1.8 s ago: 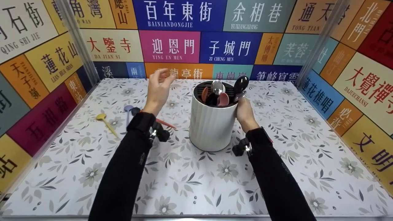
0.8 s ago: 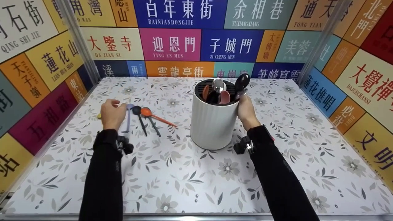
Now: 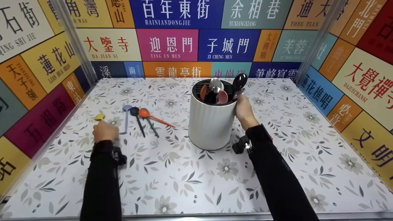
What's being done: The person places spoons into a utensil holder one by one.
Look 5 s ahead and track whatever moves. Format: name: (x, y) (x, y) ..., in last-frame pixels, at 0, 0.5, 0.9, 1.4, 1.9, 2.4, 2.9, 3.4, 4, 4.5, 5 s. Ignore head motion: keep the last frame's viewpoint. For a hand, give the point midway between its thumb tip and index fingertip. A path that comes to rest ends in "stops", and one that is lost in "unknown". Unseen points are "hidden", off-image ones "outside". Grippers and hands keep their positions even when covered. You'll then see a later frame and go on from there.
yellow spoon: (100, 118) (106, 117) (111, 115) (114, 101) (121, 88) (139, 76) (167, 78) (182, 61) (193, 58) (205, 65) (203, 80)
left hand: (115, 126) (116, 128) (113, 124) (125, 115) (139, 101) (157, 91) (181, 80) (198, 63) (208, 60) (217, 69) (225, 53)

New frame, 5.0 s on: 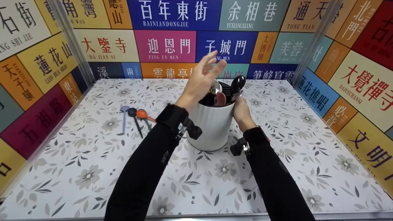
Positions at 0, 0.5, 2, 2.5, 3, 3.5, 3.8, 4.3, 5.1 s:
yellow spoon: (201, 81) (199, 94) stops
teal spoon: (149, 125) hidden hidden hidden hidden (145, 113) (147, 115) (150, 111) (154, 106)
orange spoon: (149, 118) (149, 118) (149, 118) (149, 118) (149, 118) (162, 125) (162, 124) (163, 126) (164, 116)
left hand: (223, 55) (204, 64) (159, 109) (159, 118) (154, 117) (153, 119) (154, 120) (156, 121) (159, 113)

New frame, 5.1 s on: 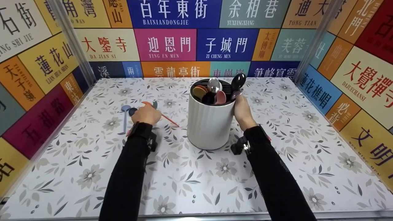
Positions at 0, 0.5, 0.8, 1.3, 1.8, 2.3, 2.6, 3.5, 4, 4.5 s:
teal spoon: (155, 105) (156, 94) (160, 89) (168, 79) (178, 67) (176, 55) (178, 46) (184, 52) (187, 53) (182, 51)
orange spoon: (163, 115) (163, 107) (168, 104) (181, 143) stops
left hand: (160, 112) (161, 103) (165, 97) (175, 88) (187, 78) (187, 68) (189, 61) (196, 66) stops

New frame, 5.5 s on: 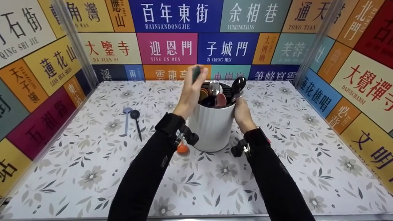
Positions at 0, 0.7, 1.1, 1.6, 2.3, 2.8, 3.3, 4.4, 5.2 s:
teal spoon: (196, 75) (217, 100) stops
orange spoon: (182, 146) (182, 146) (182, 146) (182, 146) (182, 140) (185, 144) (187, 138) (167, 107) (160, 88)
left hand: (208, 66) (200, 68) (197, 83) (190, 103) (186, 132) (184, 139) (184, 136) (177, 112) (177, 91)

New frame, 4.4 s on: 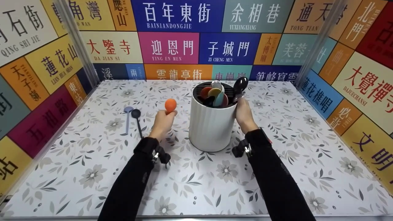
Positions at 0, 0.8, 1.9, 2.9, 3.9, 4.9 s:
orange spoon: (170, 107) (165, 87) (167, 60) (194, 71) (201, 79) (200, 93)
left hand: (178, 112) (178, 91) (184, 62) (209, 74) (212, 62) (196, 81)

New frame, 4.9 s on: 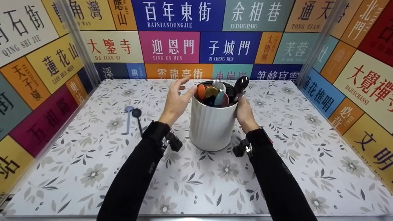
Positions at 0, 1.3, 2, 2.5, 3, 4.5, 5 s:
matte black spoon: (139, 122) hidden (137, 114) (145, 116) (150, 118) (165, 103) (167, 102)
left hand: (196, 80) (154, 113) (146, 123) (147, 125) (150, 122) (171, 113) (176, 108)

